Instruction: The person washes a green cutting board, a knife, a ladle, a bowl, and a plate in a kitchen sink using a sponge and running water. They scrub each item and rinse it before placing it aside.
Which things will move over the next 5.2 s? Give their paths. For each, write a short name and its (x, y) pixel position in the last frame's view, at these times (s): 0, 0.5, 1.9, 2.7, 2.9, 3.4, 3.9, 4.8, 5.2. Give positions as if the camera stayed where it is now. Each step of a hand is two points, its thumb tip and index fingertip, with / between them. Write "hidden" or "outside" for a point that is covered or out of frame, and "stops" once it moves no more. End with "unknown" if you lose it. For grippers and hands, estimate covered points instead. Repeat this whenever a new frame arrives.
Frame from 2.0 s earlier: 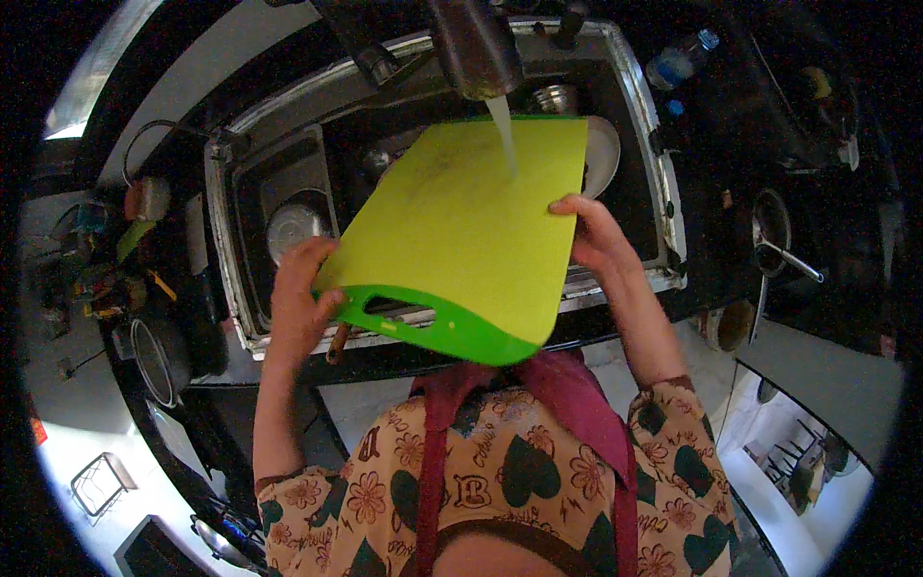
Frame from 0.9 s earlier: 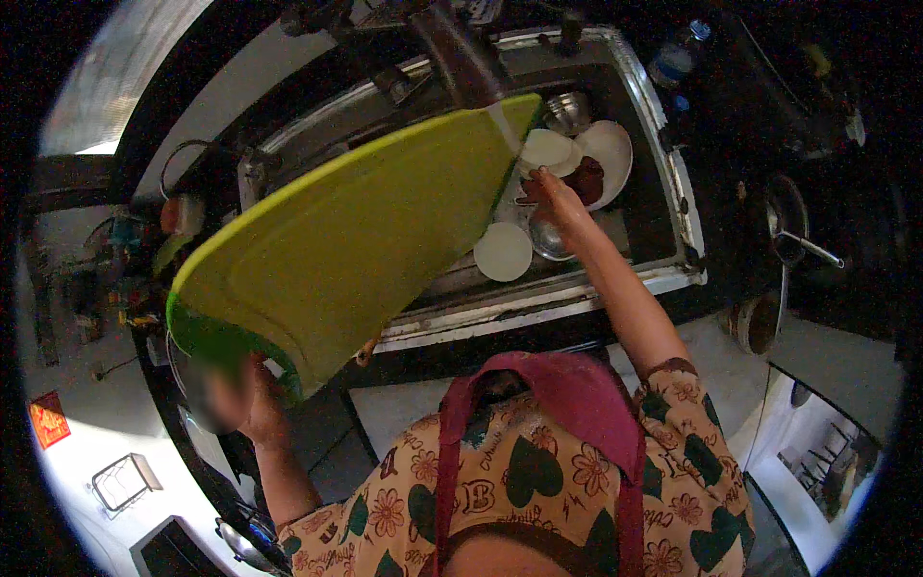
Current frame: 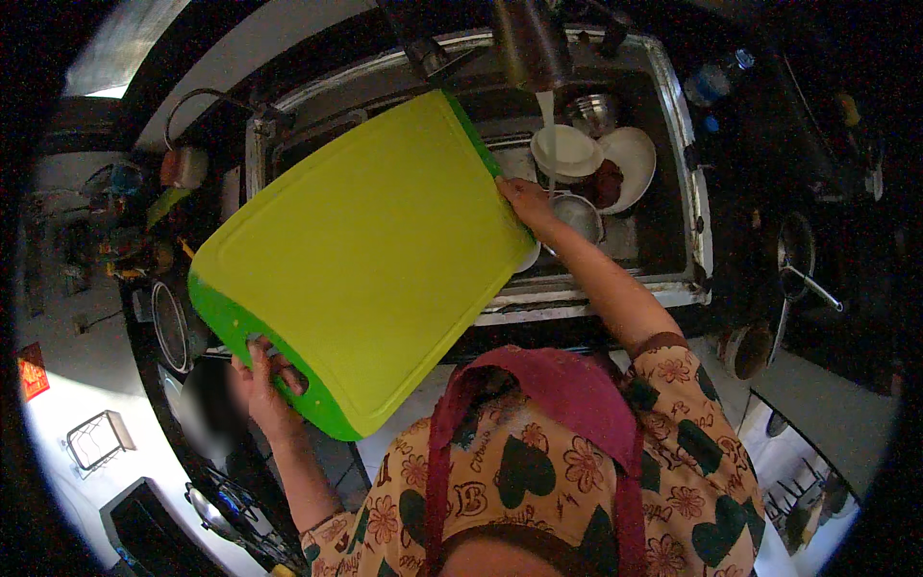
green cutting board: (368, 260) (454, 234) (451, 222) (495, 226) (504, 221) (517, 222) stops
dark red scouring cloth: (606, 183) hidden (606, 169) (498, 217) (517, 221) (484, 162) (426, 183) (511, 141) (516, 149)
left hand: (248, 341)/(257, 340) (367, 290)/(366, 285) (385, 296)/(377, 293) (495, 313)/(498, 321) (459, 293)/(439, 280) (453, 271)/(434, 246) (451, 274)/(429, 251) (457, 276)/(435, 251) (461, 273)/(437, 249)
right hand: (493, 184)/(496, 186) (561, 148)/(569, 142) (607, 184)/(598, 166) (527, 222)/(515, 203) (545, 236)/(541, 209) (507, 188)/(504, 169) (469, 219)/(460, 196) (540, 166)/(535, 149) (550, 176)/(544, 157)

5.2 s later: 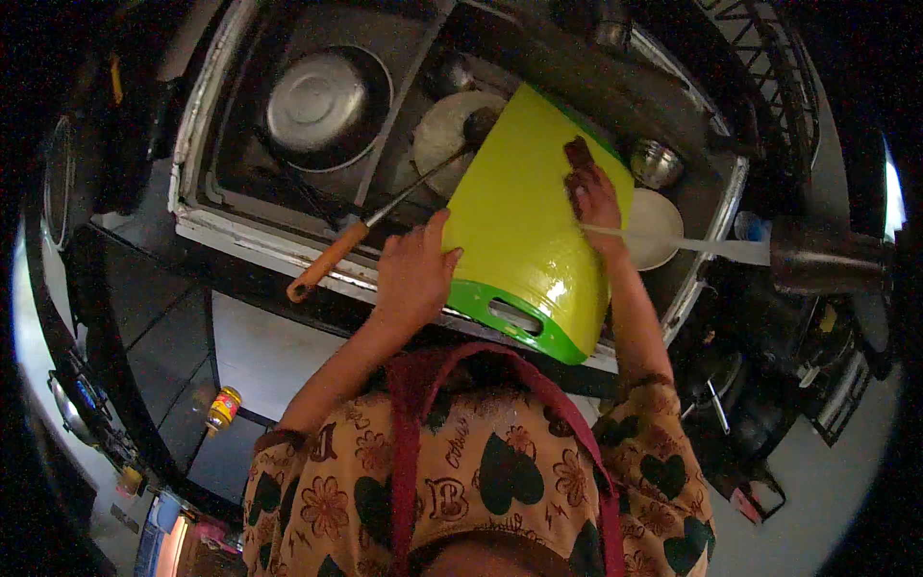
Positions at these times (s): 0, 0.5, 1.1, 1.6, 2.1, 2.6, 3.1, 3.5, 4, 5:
green cutting board: (534, 219) (539, 213) (532, 223) (532, 226) (540, 218) (533, 224) (590, 224) (642, 283) (704, 354) (564, 234)
dark red scouring cloth: (578, 156) (456, 188) (605, 215) (523, 151) (468, 219) (629, 192) (663, 246) stops
left hand: (455, 254)/(442, 213) (468, 262)/(435, 208) (451, 250)/(430, 210) (440, 235)/(418, 202) (449, 237)/(423, 204) (447, 235)/(419, 197) (578, 248)/(590, 208) (680, 367)/(690, 284) (550, 262)/(556, 243) (463, 201)/(441, 169)
right hand: (578, 192)/(584, 171) (459, 255)/(454, 220) (594, 257)/(602, 228) (523, 186)/(525, 161) (474, 267)/(470, 234) (620, 218)/(625, 205) (613, 333)/(637, 292) (698, 405)/(712, 393) (724, 492)/(732, 489) (609, 328)/(618, 323)

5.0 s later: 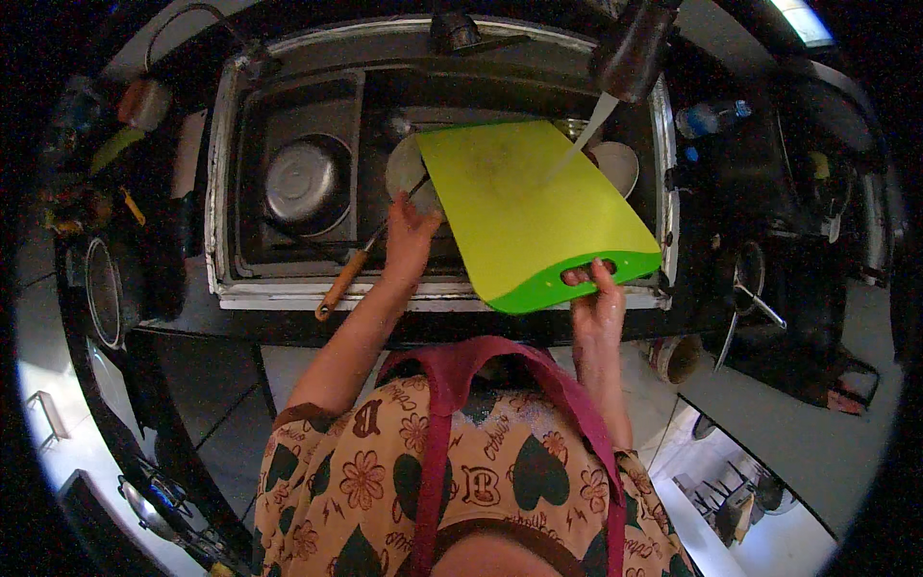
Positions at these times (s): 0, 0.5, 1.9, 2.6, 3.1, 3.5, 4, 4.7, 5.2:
green cutting board: (531, 209) (498, 200) (501, 191) (484, 197) (482, 199) (477, 194) (482, 196) (474, 192) (478, 189)
dark red scouring cloth: (590, 164) (590, 164) hidden (517, 145) (531, 187) (533, 180) (482, 141) (484, 177) (469, 122)
left hand: (431, 212)/(408, 197) (427, 218)/(429, 208) (451, 254)/(437, 227) (491, 299)/(491, 275) (494, 301)/(488, 279) (492, 299)/(486, 279) (489, 301)/(490, 269) (498, 296)/(490, 235) (493, 302)/(487, 235)
right hand: (595, 262)/(603, 256) (563, 301)/(547, 305) (602, 168)/(605, 164) (520, 162)/(519, 144) (551, 212)/(546, 192) (556, 218)/(548, 197) (496, 167)/(494, 148) (504, 214)/(505, 196) (479, 137)/(484, 125)

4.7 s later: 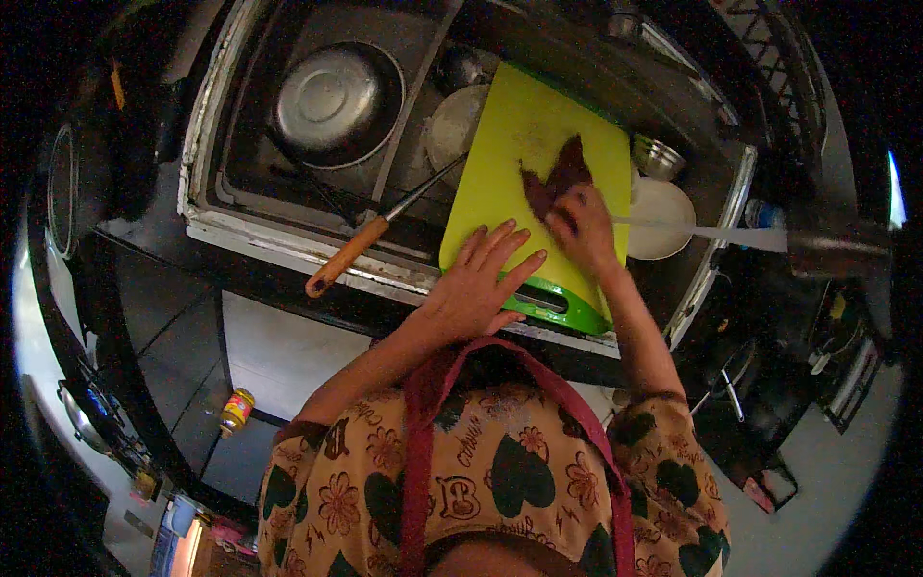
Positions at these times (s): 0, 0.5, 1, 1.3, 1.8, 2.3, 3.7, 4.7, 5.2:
dark red scouring cloth: (557, 180) (552, 103) (501, 140) (546, 91) (545, 208) (568, 106) (531, 236) (611, 218) (535, 90)
left hand: (520, 315)/(542, 255) (512, 319)/(540, 255) (518, 319)/(541, 256) (516, 308)/(535, 257) (522, 324)/(543, 257) (518, 316)/(542, 256) (512, 306)/(532, 239) stops
right hand: (552, 221)/(561, 202) (552, 120)/(562, 109) (488, 157)/(496, 144) (547, 104)/(557, 92) (521, 240)/(525, 228) (571, 120)/(584, 102) (520, 285)/(529, 273) (605, 233)/(611, 225) (533, 106)/(538, 95)

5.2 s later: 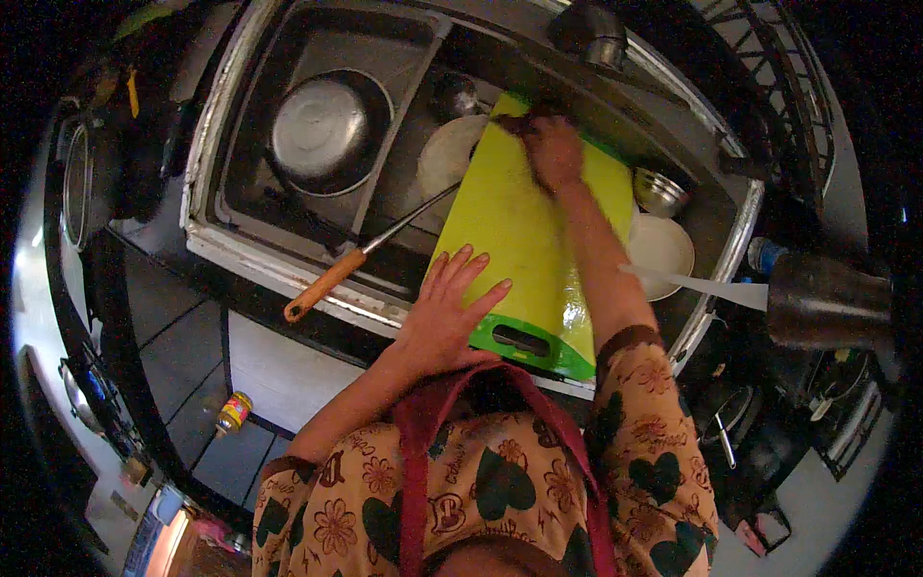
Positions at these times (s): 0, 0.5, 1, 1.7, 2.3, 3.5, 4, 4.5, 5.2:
dark red scouring cloth: (534, 121) (637, 244) stops
left hand: (494, 356)/(509, 284) (494, 353)/(511, 285) (614, 220)/(626, 236) (612, 213)/(612, 211) (673, 410)/(671, 401) (632, 230)/(629, 233) (590, 223)/(598, 228) (523, 230)/(508, 200) (282, 163)/(266, 128)
right hand: (530, 137)/(536, 126) (650, 262)/(650, 241) (637, 208)/(625, 229) (561, 178)/(567, 178) (572, 192)/(573, 184) (555, 306)/(543, 289) (592, 208)/(583, 210) (537, 232)/(555, 226) (434, 163)/(455, 155)

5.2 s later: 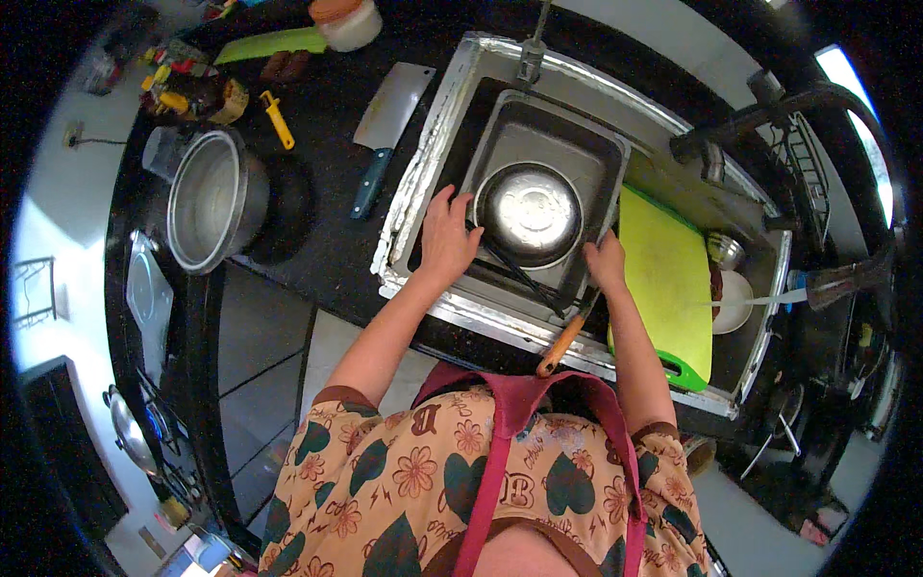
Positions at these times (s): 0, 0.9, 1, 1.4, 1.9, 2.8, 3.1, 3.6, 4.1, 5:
green cutting board: (663, 286) (660, 290) (660, 290) (704, 279) (732, 251) (753, 321) (627, 217) (590, 220) (635, 291) (674, 280)
left hand: (477, 230)/(467, 197) (629, 371)/(643, 355) (632, 379)/(648, 363) (712, 316)/(728, 311) (765, 277)/(768, 259) (756, 340)/(745, 326) (671, 296)/(662, 267) (616, 235)/(599, 253) (624, 251)/(612, 278) (675, 341)/(671, 329)
right hand: (586, 241)/(596, 234) (698, 323)/(694, 324) (697, 321)/(690, 324) (755, 299)/(745, 296) (770, 287)/(756, 273) (719, 307)/(695, 291) (674, 278)/(653, 273) (668, 259)/(647, 254) (727, 308)/(719, 316) (727, 273)/(714, 268)

